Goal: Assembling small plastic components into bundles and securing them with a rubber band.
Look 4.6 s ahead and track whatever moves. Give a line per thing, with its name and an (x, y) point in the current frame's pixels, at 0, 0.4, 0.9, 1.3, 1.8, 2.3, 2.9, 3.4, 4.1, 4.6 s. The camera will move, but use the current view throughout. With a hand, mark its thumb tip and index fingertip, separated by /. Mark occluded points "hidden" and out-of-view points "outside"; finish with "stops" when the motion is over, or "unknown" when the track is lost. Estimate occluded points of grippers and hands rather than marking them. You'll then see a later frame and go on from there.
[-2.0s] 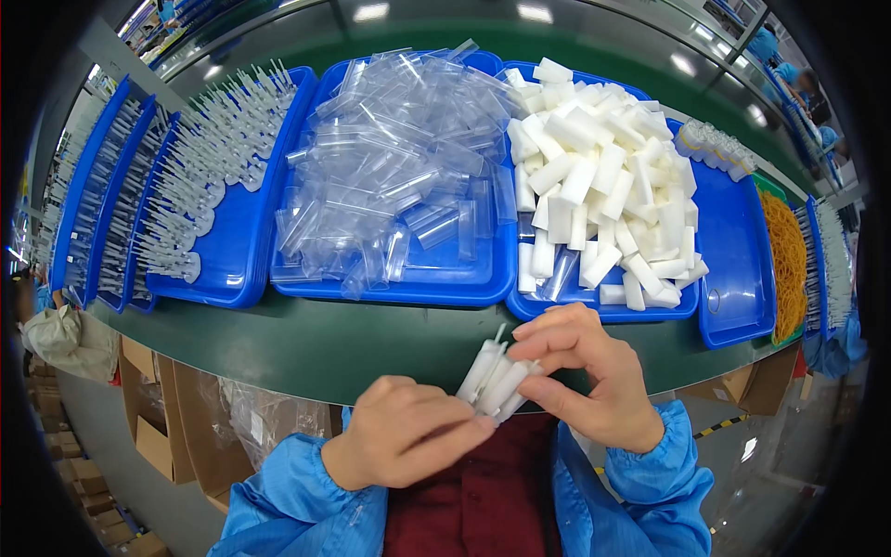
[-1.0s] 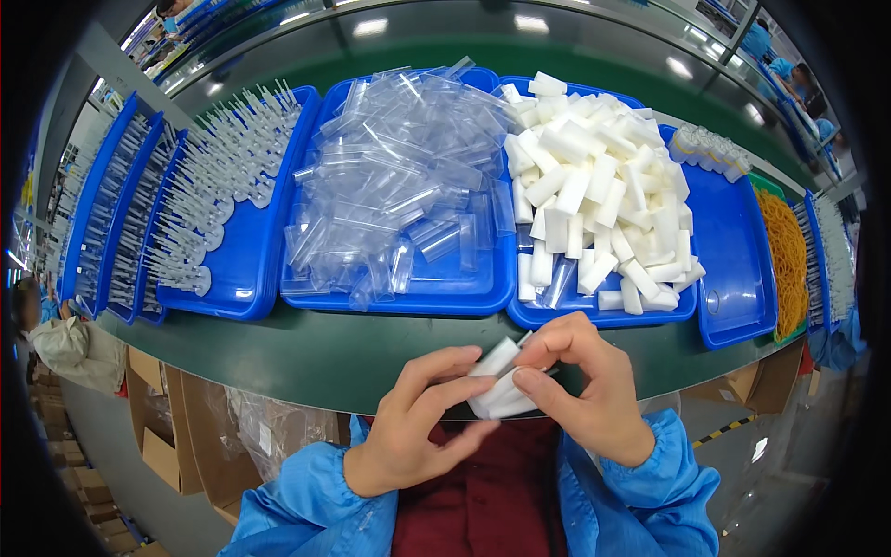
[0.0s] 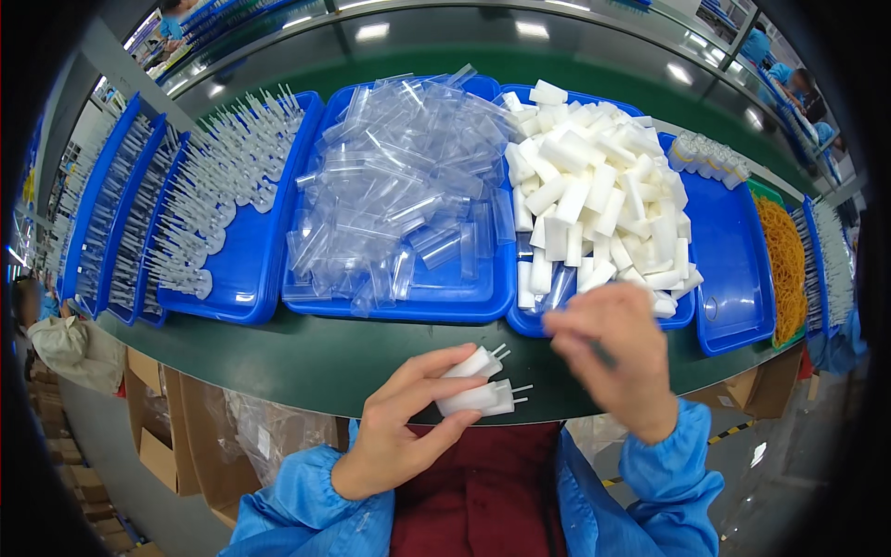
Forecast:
white pronged plastic assembly: (476, 383) (477, 384) (483, 381) (488, 384) (497, 380) (504, 389) (478, 394) (483, 394) (485, 378) (481, 378)
clear plastic sleeve: (560, 288) (554, 322) (544, 365) (537, 394) hidden hidden hidden hidden hidden hidden
clear plastic sleeve: hidden hidden hidden hidden hidden hidden hidden hidden (542, 344) (545, 368)
left hand: (471, 414)/(477, 379) (471, 414)/(479, 384) (482, 406)/(485, 373) (484, 409)/(499, 377) (478, 420)/(482, 367) (468, 425)/(462, 382) (462, 420)/(470, 388) (470, 417)/(488, 391) (473, 403)/(486, 374) (471, 403)/(480, 374)
right hand: (558, 350)/(555, 324) (579, 300)/(565, 287) (536, 385)/(558, 326) (519, 404)/(552, 372) (532, 384)/(550, 338) (516, 429)/(533, 384) (577, 296)/(565, 275) (582, 296)/(572, 283) (557, 351)/(558, 292) (522, 368)/(567, 346)

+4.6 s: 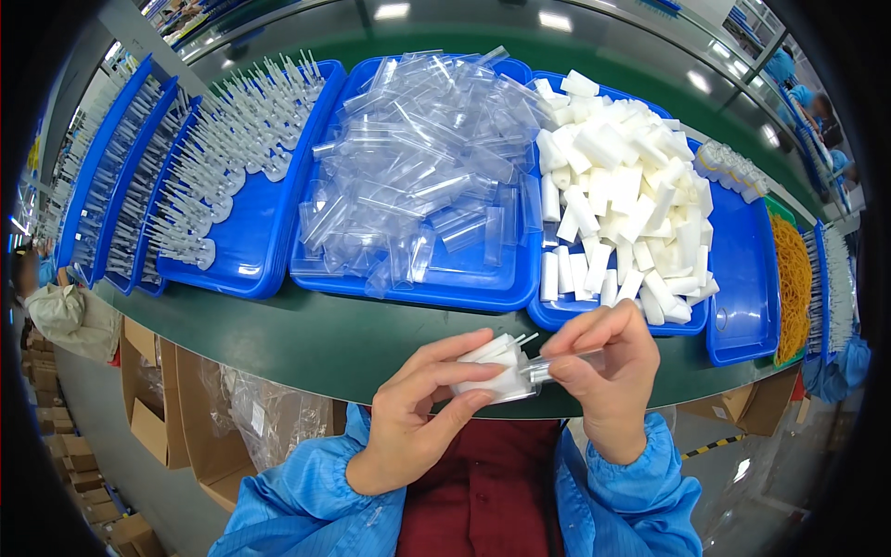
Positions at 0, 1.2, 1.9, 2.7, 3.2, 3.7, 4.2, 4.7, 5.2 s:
white pronged plastic assembly: (496, 370) (490, 365) (513, 387) (464, 367) (461, 361) (476, 368) (484, 367) (494, 362) (499, 385)
clear plastic sleeve: (564, 365) (532, 375) hidden hidden hidden hidden hidden hidden hidden
clear plastic sleeve: hidden hidden hidden hidden (522, 279) (526, 377) (528, 372) hidden hidden
left hand: (483, 395)/(496, 366) (486, 401)/(495, 363) (484, 425)/(480, 373) (460, 397)/(466, 355) (456, 389)/(461, 348) (480, 395)/(487, 358) (484, 395)/(492, 354) (503, 419)/(495, 341) (475, 406)/(473, 351)
right hand: (541, 363)/(587, 343) (507, 383)/(545, 353) (520, 419)/(572, 381) (536, 309)/(519, 276) (517, 279)/(533, 218) (505, 389)/(555, 354) (509, 377)/(546, 340) (489, 393)/(522, 314) (482, 416)/(509, 359)

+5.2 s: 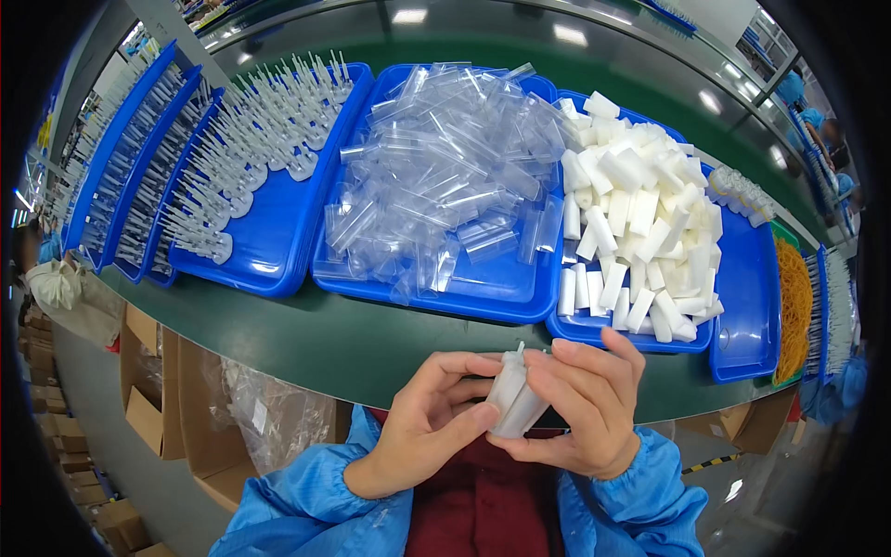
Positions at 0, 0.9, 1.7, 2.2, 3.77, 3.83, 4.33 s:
white pronged plastic assembly: (517, 394) (493, 375) (510, 380) (509, 378) (497, 372) (496, 369) (496, 383)
clear plastic sleeve: (550, 223) (574, 307) (568, 369) hidden hidden hidden hidden
left hand: (492, 414)/(492, 360) (490, 414)/(482, 359) (497, 409)/(504, 377) (498, 406)/(508, 379) (494, 395)/(500, 373) stops
right hand: (499, 424)/(529, 369) (557, 325)/(585, 252) (549, 373)/(586, 342) (563, 403)/(567, 370) (547, 380)/(561, 344) (552, 376)/(567, 342) (555, 372)/(572, 344)

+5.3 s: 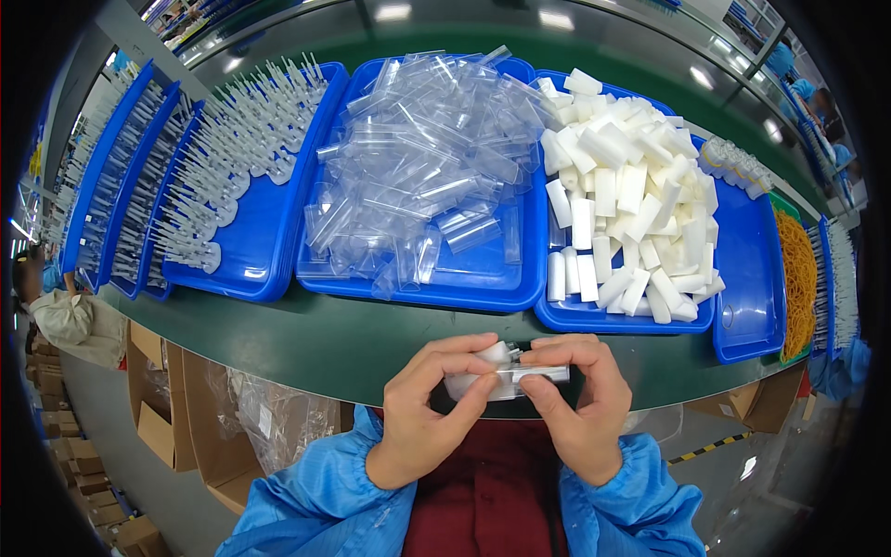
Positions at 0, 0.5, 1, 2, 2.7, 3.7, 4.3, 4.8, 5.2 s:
white pronged plastic assembly: (484, 373) (499, 374) (504, 363) (467, 371) (486, 355) (489, 354) (487, 354) stops
clear plastic sleeve: (511, 235) (511, 235) (511, 235) (508, 234) (519, 315) (542, 348) (545, 349) (533, 362) (525, 357)
left hand: (485, 383)/(486, 364) (464, 388)/(466, 336) (473, 400)/(465, 356) (450, 395)/(441, 336) (473, 383)/(468, 349) (491, 386)/(480, 354) (488, 385)/(477, 356) (479, 377)/(477, 356) (482, 381)/(485, 346)
right hand: (521, 383)/(540, 360) (541, 366)/(566, 329) (520, 397)/(544, 341) (519, 250)/(524, 229) (525, 346)/(532, 298) (533, 365)/(548, 324) (526, 366)/(560, 318) (526, 377)/(548, 336) (513, 369)/(530, 339)

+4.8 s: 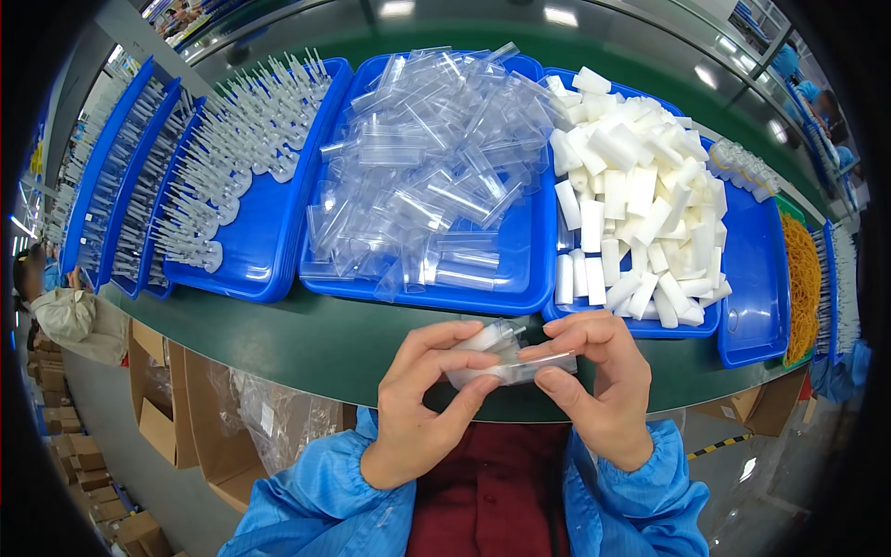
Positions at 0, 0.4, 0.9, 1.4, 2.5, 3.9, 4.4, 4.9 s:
white pronged plastic assembly: (486, 356) (485, 355) (513, 349) (521, 391) (558, 417) (532, 430) (507, 446) (500, 415)
yellow rubber band: hidden hidden hidden hidden hidden hidden (585, 369) (569, 382)
left hand: (484, 380)/(482, 359) (487, 385)/(491, 350) (511, 417)/(492, 329) (519, 386)/(524, 328) (580, 432)/(592, 402) (554, 445)/(559, 403) (556, 461)/(560, 417) (542, 443)/(543, 364)
right hand: (532, 381)/(555, 340) (519, 373)/(537, 343) (507, 374)/(542, 298) (519, 425)/(539, 330) (548, 448)/(571, 379) (500, 471)/(497, 382) (641, 329)/(652, 260) (529, 462)/(559, 392)

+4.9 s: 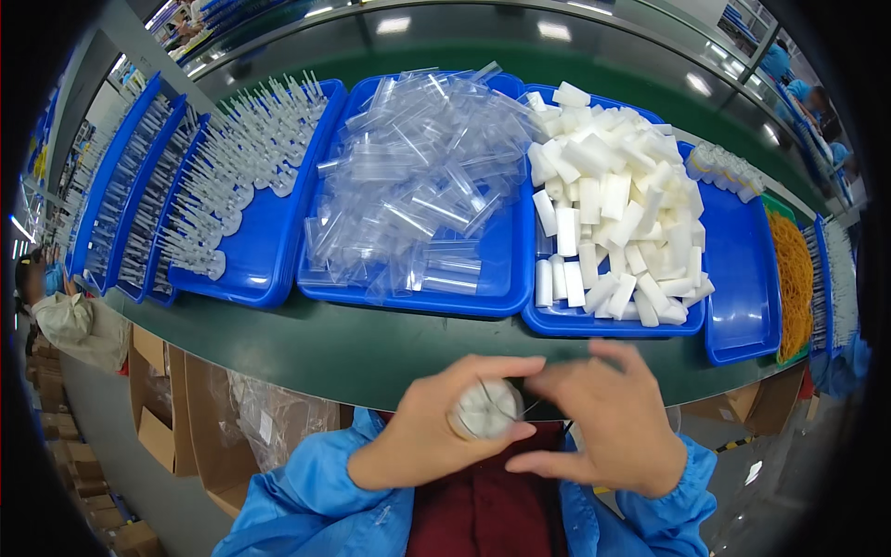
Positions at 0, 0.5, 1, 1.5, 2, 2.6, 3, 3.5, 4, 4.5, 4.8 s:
white pronged plastic assembly: (486, 409) (470, 397) (535, 391) (510, 418) (527, 411) (529, 409) (535, 409) (505, 401) (505, 415) (510, 427) (511, 442)
yellow rubber band: (549, 376) (535, 387) (522, 398) (510, 424) (528, 418) (529, 417) (536, 413) (505, 402) (503, 417) (508, 429) (508, 443)
left hand: (527, 438)/(527, 361) (530, 407)/(485, 341) (517, 440)/(503, 325) (502, 469)/(509, 370) (521, 466)/(505, 339) (519, 466)/(512, 354) (516, 475)/(506, 348) (485, 417)/(511, 362) (509, 440)/(534, 381) (519, 454)/(544, 400) (515, 474)/(547, 420)
right hand: (515, 456)/(542, 388) (563, 454)/(528, 323) (513, 424)/(532, 384) (523, 464)/(527, 377) (537, 455)/(544, 361) (536, 464)/(547, 353) (554, 450)/(544, 357) (543, 407)/(534, 362) (549, 545)/(557, 483) (548, 543)/(561, 478) (534, 551)/(562, 490)

